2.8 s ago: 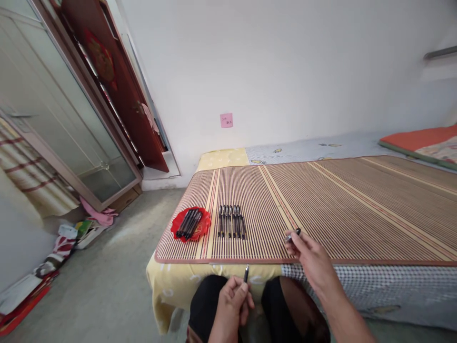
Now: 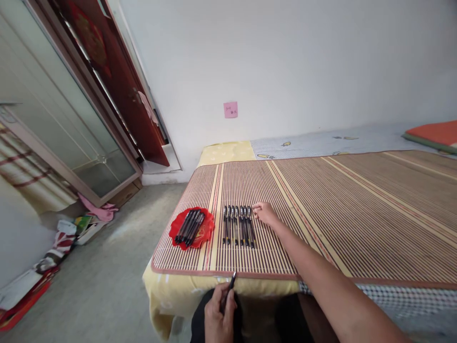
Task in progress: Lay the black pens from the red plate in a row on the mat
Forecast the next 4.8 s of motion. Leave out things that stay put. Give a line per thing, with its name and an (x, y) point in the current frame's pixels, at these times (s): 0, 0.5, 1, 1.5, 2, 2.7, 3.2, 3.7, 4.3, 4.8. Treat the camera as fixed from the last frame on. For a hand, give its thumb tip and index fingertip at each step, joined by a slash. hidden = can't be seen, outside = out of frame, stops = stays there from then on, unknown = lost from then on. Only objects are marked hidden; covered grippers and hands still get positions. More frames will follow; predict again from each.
black pen barrel: (229, 290) (238, 298) (255, 324) (255, 325) (255, 322) (256, 326) (258, 333) outside outside (247, 323)
thin pen ink refill: hidden hidden hidden hidden hidden hidden hidden (260, 297) (298, 263) (263, 310)
left hand: (233, 291)/(235, 292) (244, 295)/(245, 297) (254, 312)/(262, 333) (264, 320)/(253, 322) (261, 321)/(259, 332) (256, 310)/(262, 328) (259, 315)/(270, 335) (258, 316)/(267, 328) (258, 319)/(263, 335) (264, 315)/(263, 324)
right hand: (254, 210)/(251, 209) (244, 276)/(242, 276) (255, 295)/(247, 302) (257, 297)/(256, 299) (257, 294)/(250, 301) (257, 295)/(255, 297) (262, 297)/(256, 301) (266, 287)/(260, 287) (306, 250)/(304, 250) (264, 281)/(265, 287)

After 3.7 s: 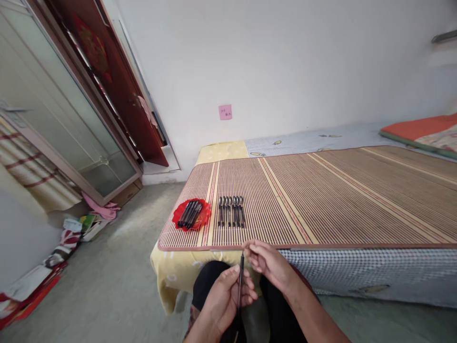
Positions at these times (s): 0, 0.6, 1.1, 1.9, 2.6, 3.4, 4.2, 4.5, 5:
black pen barrel: (241, 283) (239, 285) (233, 270) (231, 271) (235, 270) (236, 270) (233, 261) (238, 250) (250, 240)
thin pen ink refill: (243, 253) (272, 229) (245, 262) (244, 263) (249, 261) (251, 261) (247, 256) (253, 250) (251, 233)
left hand: (241, 265)/(248, 275) (242, 267)/(245, 279) (245, 263)/(245, 272) (244, 266)/(242, 273) (248, 267)/(251, 276) (249, 268)/(250, 276) (248, 260)/(244, 270) (243, 245)/(248, 257) (245, 239)/(244, 237)
right hand: (247, 246)/(244, 248) (277, 218)/(277, 220) (246, 242)/(249, 249) (259, 241)/(261, 246) (259, 235)/(257, 238) (255, 239)/(251, 242) (250, 238)/(245, 244) (247, 231)/(247, 236) (249, 218)/(250, 223)

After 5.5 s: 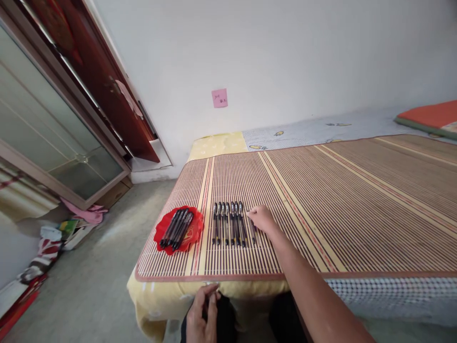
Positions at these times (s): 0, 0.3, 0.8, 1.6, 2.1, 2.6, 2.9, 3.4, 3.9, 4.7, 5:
left hand: (218, 296)/(218, 290) (195, 257)/(224, 248) (205, 228)/(231, 223) (246, 248)/(254, 235) (247, 247)/(257, 238) (247, 247)/(255, 241) (249, 248)/(256, 239) (243, 246)/(249, 238) (200, 200)/(234, 188) (186, 208)/(207, 195) (183, 208)/(202, 195)
right hand: (246, 214)/(252, 221) (248, 213)/(248, 214) (254, 220)/(250, 217) (249, 224)/(247, 221) (250, 225)/(250, 225) (250, 226)/(250, 228) (250, 227)/(250, 228) (250, 225)/(252, 227) (256, 197)/(250, 201) (245, 203)/(243, 200) (239, 207)/(237, 200)

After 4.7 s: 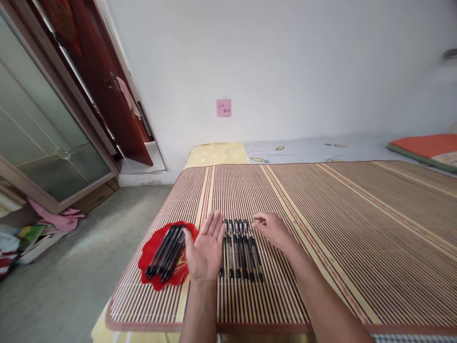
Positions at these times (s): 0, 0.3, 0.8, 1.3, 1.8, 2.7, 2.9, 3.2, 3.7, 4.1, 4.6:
left hand: (185, 227)/(210, 212) (181, 226)/(204, 211) (184, 225)/(206, 212) (185, 225)/(206, 213) (185, 225)/(207, 214) (213, 229)/(204, 246) (216, 231)/(204, 246) (216, 231)/(204, 246) (206, 226)/(210, 239) (188, 227)/(219, 212) (219, 229)/(236, 223)
right hand: (253, 223)/(250, 219) (244, 226)/(241, 218) (241, 229)/(236, 221) (244, 227)/(239, 218) (248, 231)/(242, 223) (301, 204)/(300, 224) (303, 204)/(299, 222) (280, 211)/(278, 223) (260, 249)/(265, 252) (260, 252)/(265, 255) (261, 244)/(266, 251)

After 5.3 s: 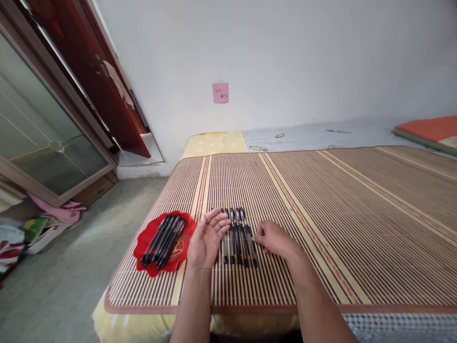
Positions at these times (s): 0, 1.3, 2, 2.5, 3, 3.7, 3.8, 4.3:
left hand: (205, 214)/(220, 210) (206, 214)/(219, 209) (207, 214)/(220, 210) (245, 237)/(247, 232) (252, 250)/(250, 235) (236, 229)/(239, 224) (230, 224)/(233, 220) (215, 216)/(217, 213)

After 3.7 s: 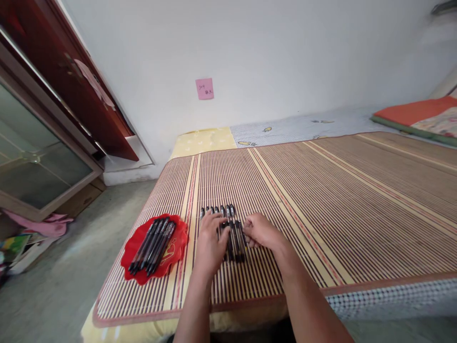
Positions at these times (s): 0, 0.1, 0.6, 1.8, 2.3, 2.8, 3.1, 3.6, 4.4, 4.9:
thin pen ink refill: hidden hidden hidden (245, 239) (245, 239) (245, 239) (245, 239) (245, 240) (252, 238) (228, 240)
left hand: (226, 227)/(229, 221) (220, 223)/(222, 218) (202, 216)/(205, 213) (181, 218)/(186, 216) (189, 216)/(193, 216) (201, 217)/(204, 216) (202, 216)/(204, 215) (202, 217)/(205, 216) (204, 216)/(207, 216) (177, 212)/(206, 201)
right hand: (243, 229)/(245, 232) (243, 229)/(245, 232) (245, 229)/(245, 233) (251, 207)/(250, 210) (250, 214)/(249, 217) (246, 231)/(250, 234) (246, 232)/(250, 235) (245, 234)/(249, 235) (249, 233)/(255, 236) (226, 231)/(227, 230)

